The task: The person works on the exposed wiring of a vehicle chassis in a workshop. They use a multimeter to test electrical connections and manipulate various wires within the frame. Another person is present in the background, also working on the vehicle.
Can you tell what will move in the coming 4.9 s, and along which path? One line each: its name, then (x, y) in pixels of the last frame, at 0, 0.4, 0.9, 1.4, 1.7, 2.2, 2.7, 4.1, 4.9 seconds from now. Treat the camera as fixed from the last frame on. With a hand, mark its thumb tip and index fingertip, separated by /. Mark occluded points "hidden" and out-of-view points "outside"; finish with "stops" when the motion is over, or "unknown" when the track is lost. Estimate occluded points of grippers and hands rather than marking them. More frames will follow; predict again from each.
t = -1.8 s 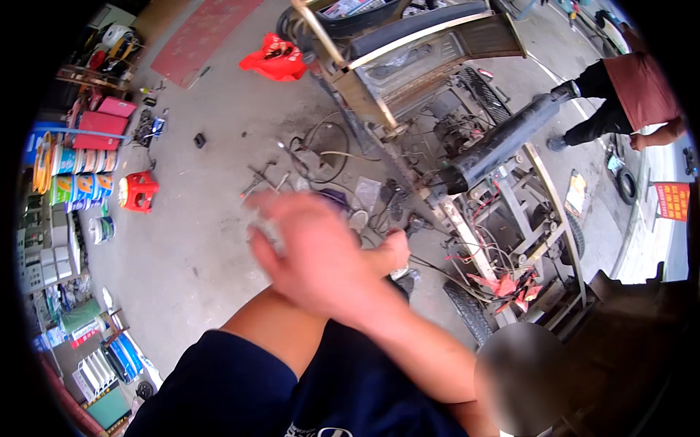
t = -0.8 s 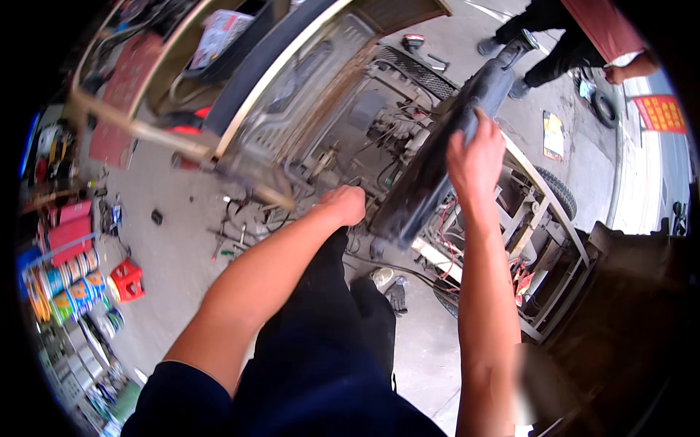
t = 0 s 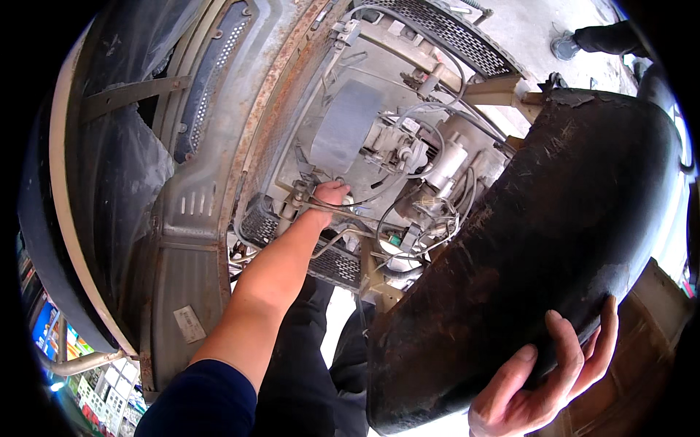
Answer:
right hand: (550, 337)/(571, 301) (552, 334)/(564, 298) (552, 359)/(569, 316) (551, 360)/(569, 316) (554, 359)/(570, 314) (560, 334)/(575, 304) (553, 358)/(568, 316) (550, 358)/(565, 318) (551, 356)/(563, 320)

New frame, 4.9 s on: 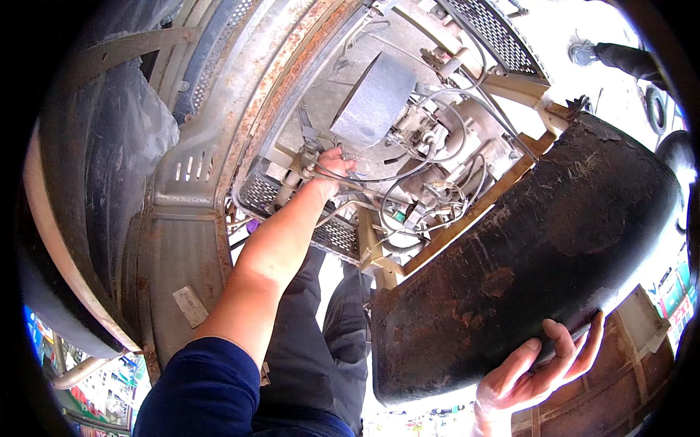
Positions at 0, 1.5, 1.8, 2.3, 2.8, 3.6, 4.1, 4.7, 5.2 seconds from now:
left hand: (354, 159)/(355, 152) (350, 158)/(344, 146) (348, 156)/(342, 145) (341, 143)/(346, 141) (343, 138)/(344, 137) (342, 144)/(346, 145) (341, 143)/(347, 146) (314, 214)/(338, 190) (310, 330)/(324, 292)
right hand: (546, 348)/(560, 320) (549, 345)/(561, 317) (546, 346)/(557, 318) (546, 346)/(555, 319) (549, 345)/(559, 317) (547, 350)/(558, 323) (548, 345)/(559, 319) (522, 310)/(546, 308) (448, 369)/(450, 359)

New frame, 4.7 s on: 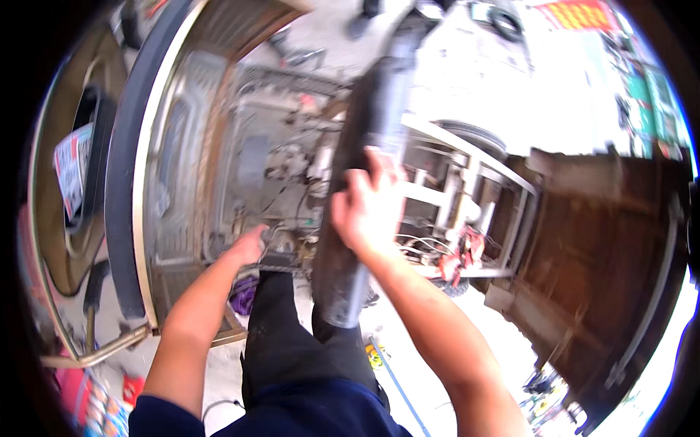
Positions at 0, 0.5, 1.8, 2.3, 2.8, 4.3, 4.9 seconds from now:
black-handled jumper cable clamp: hidden hidden hidden (441, 235) (429, 218) (338, 272) (231, 350)
left hand: (257, 248)/(266, 228) (248, 272)/(240, 237) (360, 400)/(392, 388) (278, 415)/(270, 416) (325, 428)/(317, 429) (331, 363)/(327, 358) (260, 407)/(266, 403)
right hand: (348, 192)/(356, 178) (391, 293)/(391, 287) (361, 416)/(354, 400) (466, 259)/(470, 256) (447, 241)/(460, 240) (391, 328)/(392, 320) (396, 314)/(402, 310)

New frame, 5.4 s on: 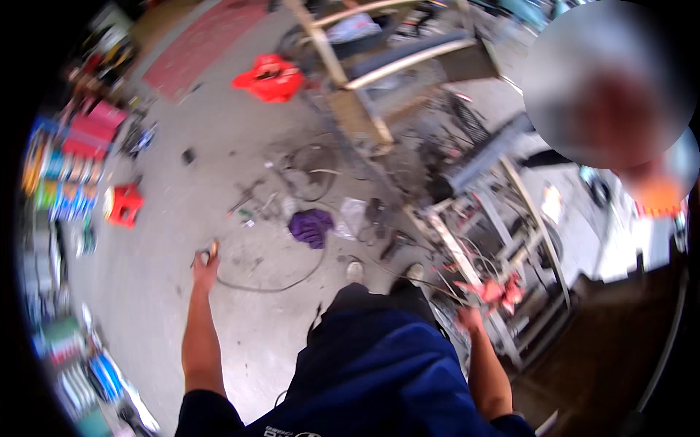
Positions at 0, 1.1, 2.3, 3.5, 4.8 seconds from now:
black-handled jumper cable clamp: (210, 252) (267, 236) stops
red-handled jumper cable clamp: hidden (464, 311) (458, 318) (267, 311) (317, 252)
left hand: (215, 257)/(205, 253) (304, 288)/(301, 289) (325, 298)/(320, 299) (269, 326)/(265, 326) (312, 285)/(303, 280)
right hand: (455, 310)/(454, 317) (472, 303)/(475, 319) (468, 313)/(466, 322) (459, 316)/(459, 321) (464, 330)/(463, 333)

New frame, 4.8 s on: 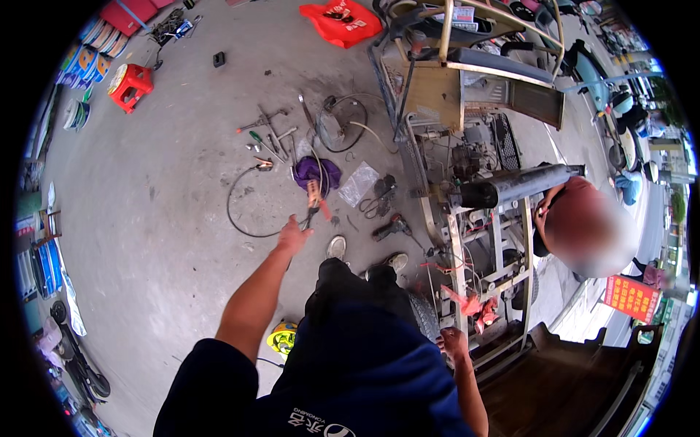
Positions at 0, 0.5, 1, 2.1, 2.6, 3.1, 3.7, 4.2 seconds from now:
red-handled jumper cable clamp: (315, 200) (336, 207) (357, 214) (357, 214) (357, 214) hidden hidden hidden
left hand: (307, 232)/(298, 223) (290, 277)/(280, 278) (321, 202)/(318, 203) (338, 270)/(336, 274) (431, 198)/(423, 202) (315, 217)/(315, 204) (454, 227)/(446, 227) (457, 263)/(460, 257)
right hand: (442, 331)/(439, 333) (428, 337)/(423, 340) (407, 333)/(400, 336) (445, 302)/(442, 306) (427, 324)/(425, 328) (432, 262)/(425, 268) (432, 286)/(427, 287) (462, 272)/(457, 271)

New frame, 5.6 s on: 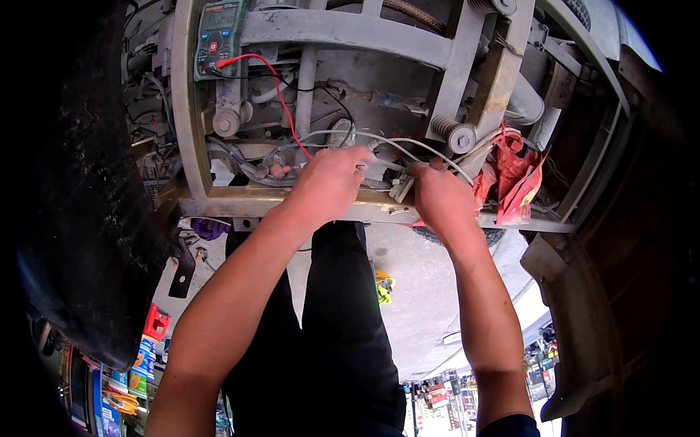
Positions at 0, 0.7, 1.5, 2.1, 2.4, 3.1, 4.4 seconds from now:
short grey wire piece: hidden hidden (386, 251) (307, 348) outside hidden hidden
left hand: (360, 173)/(365, 161) (393, 224)/(390, 211) (385, 241)/(388, 229) (286, 320)/(293, 315) outside unknown
right hand: (423, 182)/(420, 175) (423, 187)/(423, 177) (408, 232)/(398, 229) (312, 336)/(314, 323) outside unknown

